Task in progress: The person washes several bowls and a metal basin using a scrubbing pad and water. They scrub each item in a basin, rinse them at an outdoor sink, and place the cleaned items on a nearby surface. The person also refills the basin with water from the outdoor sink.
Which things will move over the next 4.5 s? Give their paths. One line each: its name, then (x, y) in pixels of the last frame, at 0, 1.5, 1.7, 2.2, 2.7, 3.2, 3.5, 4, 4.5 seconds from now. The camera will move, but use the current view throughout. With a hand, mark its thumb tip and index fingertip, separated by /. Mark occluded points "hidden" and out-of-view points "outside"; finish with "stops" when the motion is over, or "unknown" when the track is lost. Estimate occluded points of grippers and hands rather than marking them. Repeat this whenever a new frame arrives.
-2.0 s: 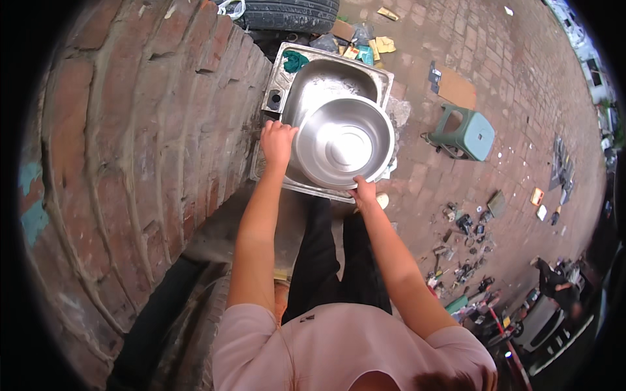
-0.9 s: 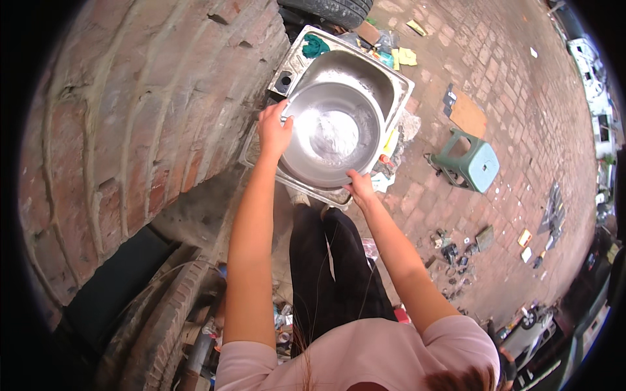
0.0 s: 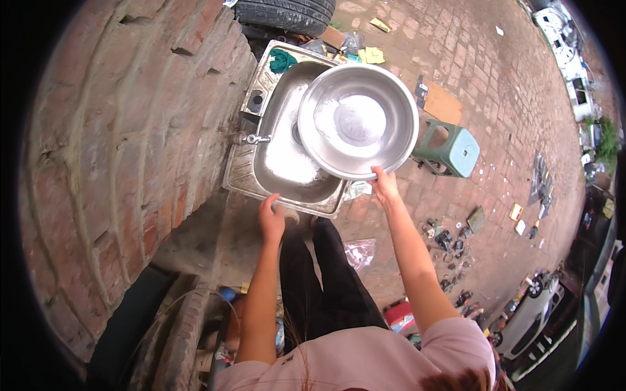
stainless steel basin: (358, 121) (354, 116) (345, 114) (342, 118) (332, 124) (312, 151) (307, 148) (294, 150) (294, 153)
left hand: (278, 203)/(276, 194) (299, 150)/(306, 147) (306, 134)/(314, 131) (307, 122)/(318, 119) (272, 140)/(270, 129) (266, 126)/(262, 125) (258, 123)/(254, 122) (253, 166)/(248, 166) (259, 183)/(260, 178)
right hand: (372, 164)/(374, 158) (374, 170)/(379, 161) (377, 176)/(397, 154) (384, 172)/(410, 152) (365, 173)/(381, 151) (326, 190)/(330, 186) (321, 187)/(325, 183) (315, 188)/(323, 181) (317, 186)/(316, 186)

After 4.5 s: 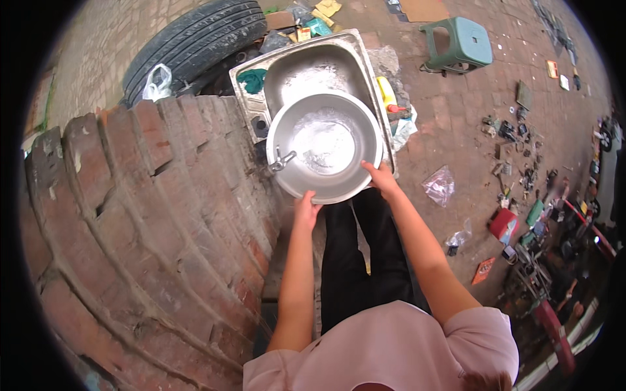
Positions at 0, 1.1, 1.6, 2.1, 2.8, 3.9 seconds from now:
left hand: (312, 191)/(311, 186) (318, 190)/(314, 187) (312, 187)/(298, 188) (279, 138)/(268, 125) (263, 133)/(274, 131) (256, 130)/(268, 130)
right hand: (363, 162)/(362, 161) (364, 167)/(365, 156) (360, 168)/(359, 160) (362, 175)/(364, 162) (367, 179)/(369, 170) (371, 174)/(372, 164)

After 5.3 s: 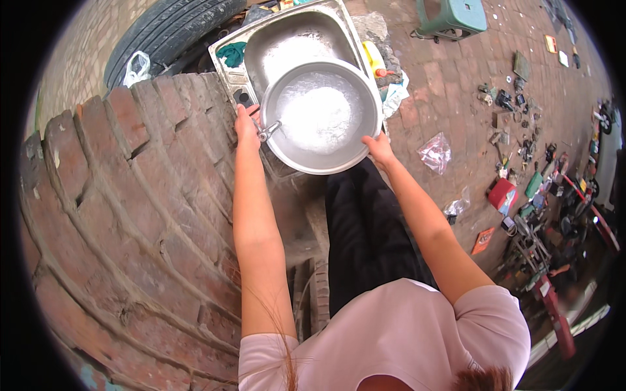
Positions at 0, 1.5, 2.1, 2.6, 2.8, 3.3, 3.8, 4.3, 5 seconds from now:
stainless steel basin: (321, 116) (322, 115) (319, 117) (321, 117) (322, 116) (363, 111) (388, 172) (325, 286) (233, 302)
left hand: (238, 105)/(257, 105) (254, 112)/(260, 107) (256, 115)/(260, 110) (266, 111)/(264, 109) (281, 116)/(264, 104) (302, 90)/(300, 100) (342, 213)/(336, 194) (317, 312)/(309, 302) (257, 325)/(253, 318)
right hand: (362, 139)/(363, 128) (365, 136)/(366, 124) (362, 138)/(363, 126) (362, 138)/(363, 126) (365, 138)/(364, 125) (405, 141)/(404, 130) (442, 199)/(441, 184) (381, 270)/(379, 264) (241, 285)/(235, 274)

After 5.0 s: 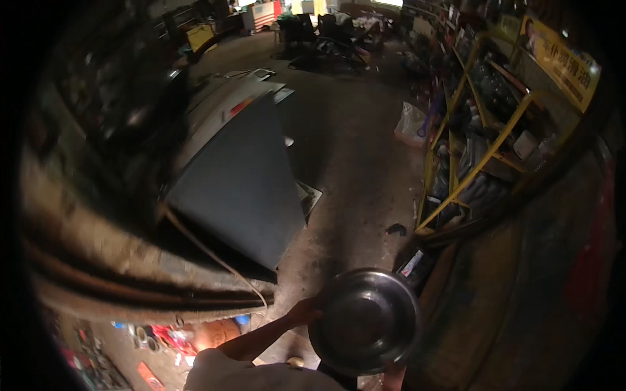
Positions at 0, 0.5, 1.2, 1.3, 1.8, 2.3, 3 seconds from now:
stainless steel basin: (365, 321) (406, 208) (368, 91) (360, 85) (292, 67) (250, 89) (241, 106)
left hand: (321, 315)/(323, 304) (366, 206)/(364, 202) (342, 92)/(339, 96) (335, 88)/(332, 90) (279, 76)/(276, 82) (245, 98)/(241, 102) (240, 108)/(238, 113)
right hand: (382, 362)/(388, 356) (442, 241)/(443, 242) (400, 103)/(401, 104) (391, 94)/(392, 96) (318, 63)/(317, 64) (267, 80)/(266, 81) (232, 80)/(235, 82)

